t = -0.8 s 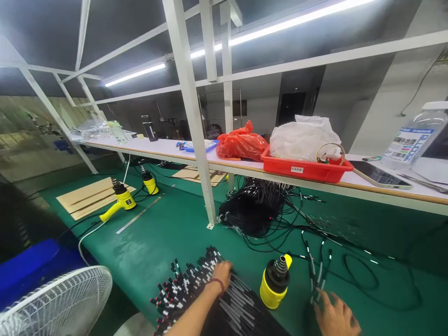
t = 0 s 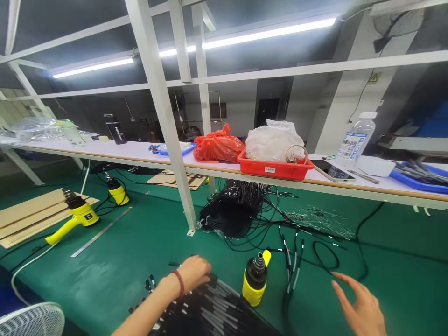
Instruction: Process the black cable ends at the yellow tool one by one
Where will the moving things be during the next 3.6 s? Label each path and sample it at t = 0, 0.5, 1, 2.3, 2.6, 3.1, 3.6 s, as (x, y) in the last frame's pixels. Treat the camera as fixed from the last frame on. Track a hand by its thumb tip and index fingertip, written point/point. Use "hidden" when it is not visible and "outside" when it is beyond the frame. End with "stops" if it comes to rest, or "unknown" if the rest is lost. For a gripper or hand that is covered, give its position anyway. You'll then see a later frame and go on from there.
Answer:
black cable with white sleeve: (209, 277) (265, 288) (263, 260) (260, 254) (260, 252) (260, 253) (259, 255)
left hand: (206, 280)/(205, 281) (264, 287)/(254, 295) (253, 256)/(246, 266) (250, 244)/(246, 261) (250, 247)/(249, 255) (249, 246)/(247, 258) (249, 244)/(245, 263)
right hand: (336, 280)/(332, 276) (279, 291)/(269, 282) (270, 257)/(279, 272) (270, 253)/(269, 264) (270, 253)/(269, 262) (269, 253)/(267, 263) (269, 255)/(270, 271)

